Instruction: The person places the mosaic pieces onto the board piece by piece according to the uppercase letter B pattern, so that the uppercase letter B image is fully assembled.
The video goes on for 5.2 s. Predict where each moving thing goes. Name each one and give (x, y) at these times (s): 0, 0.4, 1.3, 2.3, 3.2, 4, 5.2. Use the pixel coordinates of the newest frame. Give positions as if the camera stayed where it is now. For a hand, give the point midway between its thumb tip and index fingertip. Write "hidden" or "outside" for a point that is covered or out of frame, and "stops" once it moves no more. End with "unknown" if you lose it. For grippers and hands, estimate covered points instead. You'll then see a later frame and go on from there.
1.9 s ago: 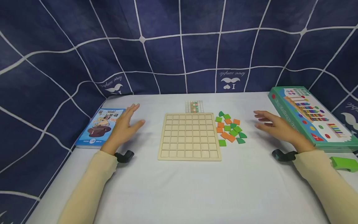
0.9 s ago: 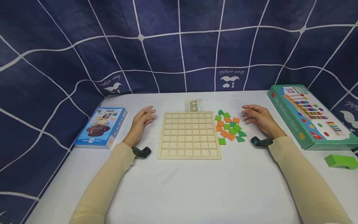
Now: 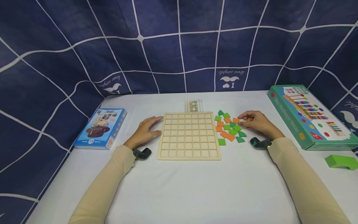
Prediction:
orange square tile: (236, 121) (236, 120) (231, 116) (206, 114) (185, 114) (182, 118) (181, 121)
right hand: (239, 121) (240, 121) (233, 116) (207, 115) (186, 114) (182, 119) (186, 115)

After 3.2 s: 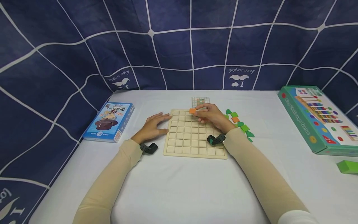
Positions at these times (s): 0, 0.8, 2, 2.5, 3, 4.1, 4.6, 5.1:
orange square tile: (192, 111) (189, 116) stops
right hand: (193, 111) (189, 116) (193, 113) (213, 108) (232, 106) (238, 113) stops

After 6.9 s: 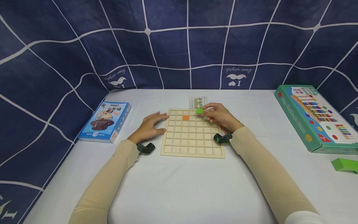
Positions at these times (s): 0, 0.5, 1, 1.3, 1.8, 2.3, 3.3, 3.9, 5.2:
light green square tile: (200, 111) (194, 115) (192, 118) stops
dark green quarter-circle tile: (225, 111) (225, 111) (225, 111) (225, 111) (225, 111) (225, 111) (225, 111) (226, 111) (213, 107)
right hand: (200, 112) (195, 116) (193, 119) (193, 119) (195, 116) (209, 105) (227, 106) (226, 110) (213, 105)

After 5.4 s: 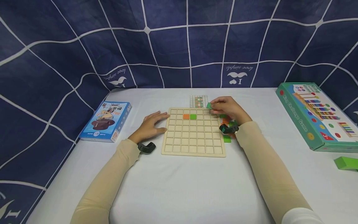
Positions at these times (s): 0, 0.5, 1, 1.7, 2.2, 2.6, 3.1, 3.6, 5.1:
dark green quarter-circle tile: (209, 106) (202, 112) (200, 115) stops
right hand: (210, 105) (202, 110) (199, 114) (199, 116) (200, 113) (213, 115) (227, 125) (231, 133) (228, 136)

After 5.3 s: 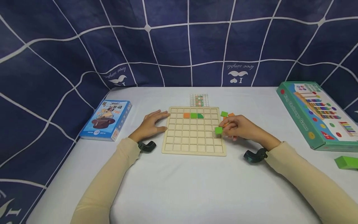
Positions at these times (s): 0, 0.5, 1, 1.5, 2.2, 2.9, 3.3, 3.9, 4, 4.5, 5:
light green square tile: (219, 130) (205, 121) (193, 116) (186, 118) stops
right hand: (221, 131) (207, 122) (194, 117) (187, 119) (186, 122) (194, 113) (215, 109) (236, 105) (236, 106) (235, 113) (234, 115)

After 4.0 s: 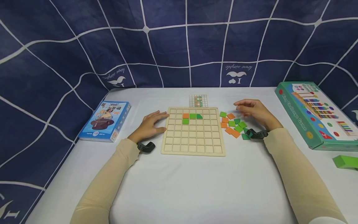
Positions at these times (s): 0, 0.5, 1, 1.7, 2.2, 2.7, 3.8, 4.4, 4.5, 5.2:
orange square tile: (231, 116) (231, 116) (230, 116) (229, 112) (218, 110) (207, 115) (200, 122) stops
right hand: (234, 106) (233, 113) (233, 116) (231, 112) (220, 111) (208, 116) (201, 122) (201, 121) (202, 121) (227, 126)

